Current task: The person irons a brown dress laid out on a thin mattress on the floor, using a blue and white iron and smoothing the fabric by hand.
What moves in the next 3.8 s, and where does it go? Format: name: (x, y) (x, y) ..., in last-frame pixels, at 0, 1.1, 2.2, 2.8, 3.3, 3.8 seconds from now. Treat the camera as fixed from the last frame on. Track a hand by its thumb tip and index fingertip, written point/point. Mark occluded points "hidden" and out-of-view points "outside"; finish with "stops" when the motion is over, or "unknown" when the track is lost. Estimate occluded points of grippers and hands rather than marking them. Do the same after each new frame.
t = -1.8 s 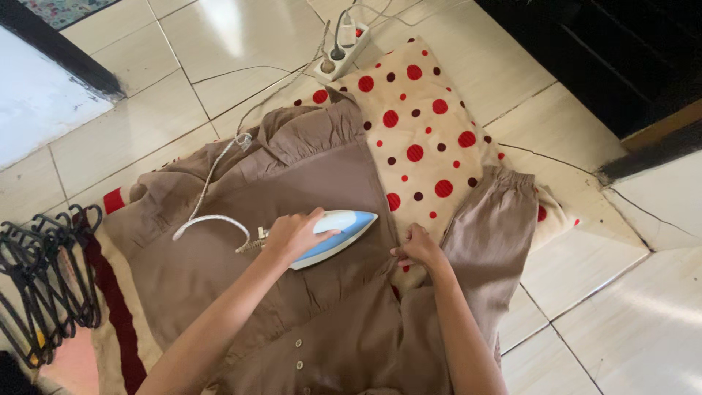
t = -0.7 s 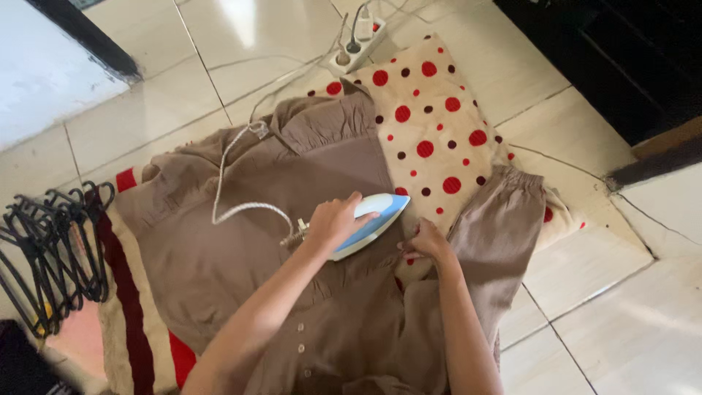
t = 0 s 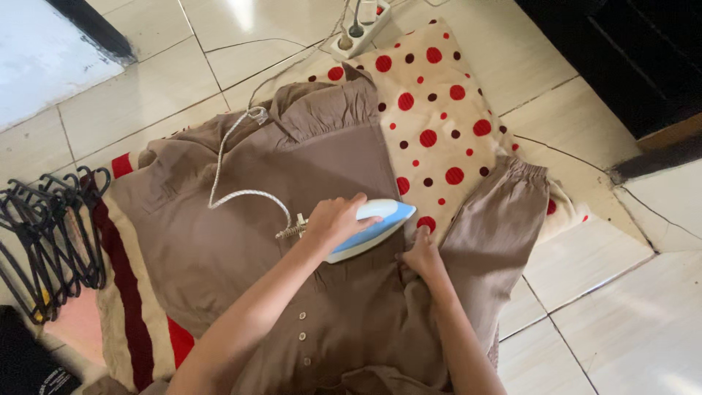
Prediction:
blue and white iron: (362, 227) (342, 187) (377, 212) (382, 205) (387, 190) (375, 197)
brown dress: (302, 261) (305, 258) (292, 279) stops
left hand: (380, 219)/(358, 206) (350, 157)/(330, 161) (208, 284)/(178, 274) (201, 289)/(181, 281) stops
right hand: (396, 253)/(419, 232) (403, 255)/(418, 242) (369, 179)/(385, 162) (370, 174)/(385, 154) (375, 159)/(388, 140) (365, 167)/(376, 149)

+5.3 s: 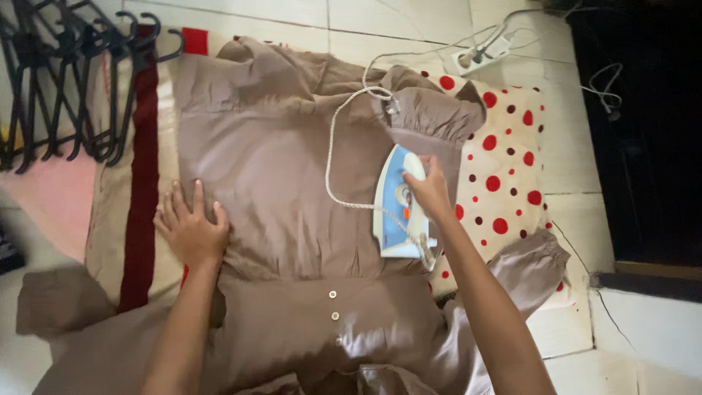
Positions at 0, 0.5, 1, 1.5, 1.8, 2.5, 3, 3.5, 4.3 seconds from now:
blue and white iron: (400, 205) (375, 195) (377, 206) (377, 206) (376, 212) (363, 219) (362, 218) (361, 198) (347, 196)
left hand: (216, 206)/(197, 184) (212, 206)/(193, 183) (334, 219)/(319, 207) (331, 215)/(324, 210) (329, 213)/(320, 209) (326, 211)/(324, 212) (227, 205)/(195, 191) (175, 196)/(173, 203) (179, 193)/(183, 201)
right hand: (405, 174)/(418, 161) (376, 166)/(389, 150) (377, 177)/(391, 162) (377, 179)/(392, 163) (376, 184)/(391, 169) (364, 191)/(379, 179) (361, 189)/(376, 175) (360, 170)/(372, 154) (338, 194)/(335, 169)

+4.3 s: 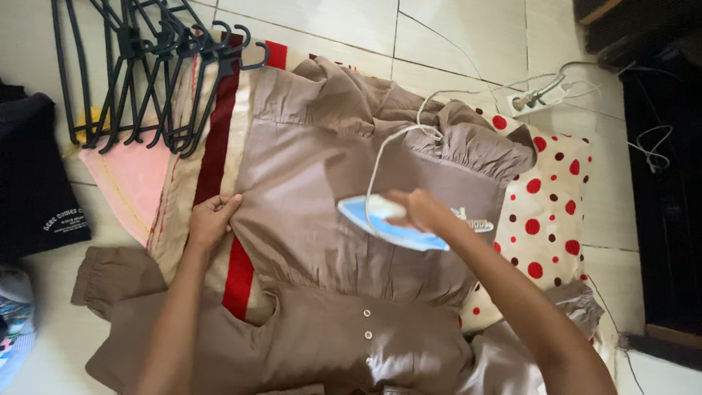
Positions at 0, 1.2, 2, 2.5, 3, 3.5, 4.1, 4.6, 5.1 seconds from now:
blue and white iron: (395, 223) (333, 195) (315, 160) (297, 171) (302, 185) (305, 210) (317, 194) (320, 175) (379, 133)
left hand: (240, 196)/(241, 203) (239, 195)/(240, 200) (234, 198)/(237, 207) (237, 203)/(238, 211) (256, 222)/(236, 227) (262, 256)/(243, 250) (261, 278)/(235, 265) (266, 285)/(247, 269) (269, 216)/(238, 200)
right hand: (388, 220)/(387, 195) (324, 194)/(326, 172) (302, 156)/(309, 140) (281, 168)/(289, 152) (283, 174)/(289, 160) (306, 217)/(295, 194) (326, 199)/(302, 194) (320, 171)/(317, 160) (388, 130)/(391, 115)

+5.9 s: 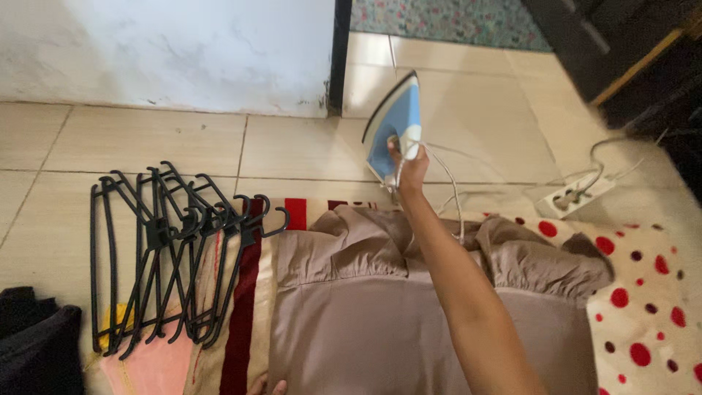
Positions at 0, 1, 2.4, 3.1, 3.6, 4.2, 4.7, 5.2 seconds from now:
brown dress: (433, 329) (409, 381) outside outside outside outside outside (436, 394)
left hand: (283, 366)/(275, 362) (271, 379)/(265, 373) outside outside/(265, 386) (275, 294)/(254, 289) (322, 280)/(308, 270) (275, 296)/(263, 285) (343, 359)/(337, 313)
right hand: (390, 144)/(401, 142) (543, 338)/(595, 338) outside outside (587, 350)/(594, 348) (427, 313)/(433, 289) (431, 283)/(430, 277) (394, 315)/(395, 282)

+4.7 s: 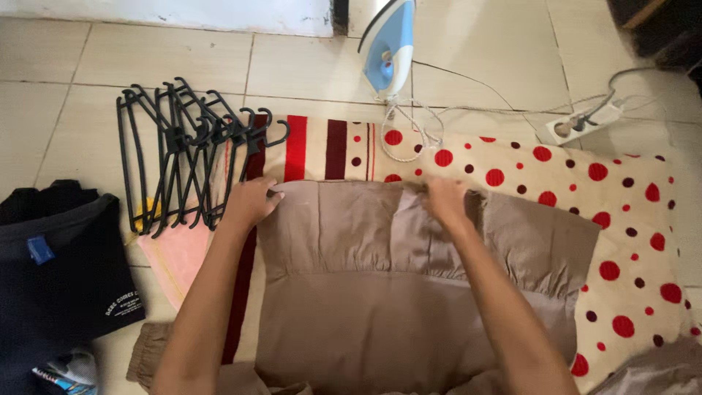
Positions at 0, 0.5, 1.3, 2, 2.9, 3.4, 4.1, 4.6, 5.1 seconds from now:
blue and white iron: (388, 46) (388, 46) (397, 38) (348, 223) (348, 211) (344, 215) (319, 201) (316, 220) (307, 215)
brown dress: (417, 309) (424, 293) (424, 293) (408, 290) (427, 287) (424, 293) stops
left hand: (282, 196)/(273, 187) (335, 244)/(331, 208) (274, 227)/(261, 211) (278, 258)/(262, 249) (282, 262)/(283, 258) (278, 262)/(281, 257) (280, 261)/(283, 258) (288, 268)/(276, 275) (285, 270)/(281, 274)
right hand: (423, 196)/(423, 190) (383, 215)/(386, 188) (394, 58)/(405, 43) (339, 224)/(353, 185) (342, 230)/(345, 200) (340, 227)/(344, 199) (309, 210)/(316, 183) (308, 231)/(310, 206) (302, 227)/(305, 200)

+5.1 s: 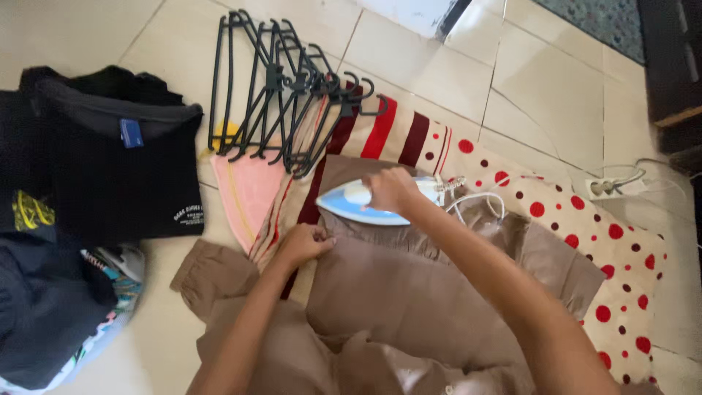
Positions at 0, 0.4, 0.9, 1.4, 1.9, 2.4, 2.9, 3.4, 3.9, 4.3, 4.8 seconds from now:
blue and white iron: (373, 201) (383, 216) (369, 210) (367, 196) (395, 168) (387, 195) (404, 213) (394, 197) (452, 156) (611, 242) (585, 250)
brown dress: (417, 302) (414, 307) (412, 306) (416, 299) (419, 303) (416, 302) (419, 306) (419, 302) (421, 311) (432, 308) (435, 304)
left hand: (334, 243)/(323, 246) (320, 281)/(308, 275) (320, 281)/(315, 280) (321, 282)/(316, 282) (323, 274)/(316, 279) (324, 272)/(311, 278) (324, 274)/(309, 282) (324, 275)/(310, 282) (321, 272)/(312, 279) (350, 230)/(333, 220) (409, 187)/(398, 170)
right hand: (364, 210)/(370, 187) (372, 221)/(381, 193) (358, 217)/(368, 197) (353, 202)/(366, 183) (376, 171)/(394, 155) (375, 202)/(387, 183) (390, 219)/(401, 199) (384, 205)/(393, 184) (439, 163)/(454, 143) (585, 248)/(609, 228) (566, 255)/(586, 239)

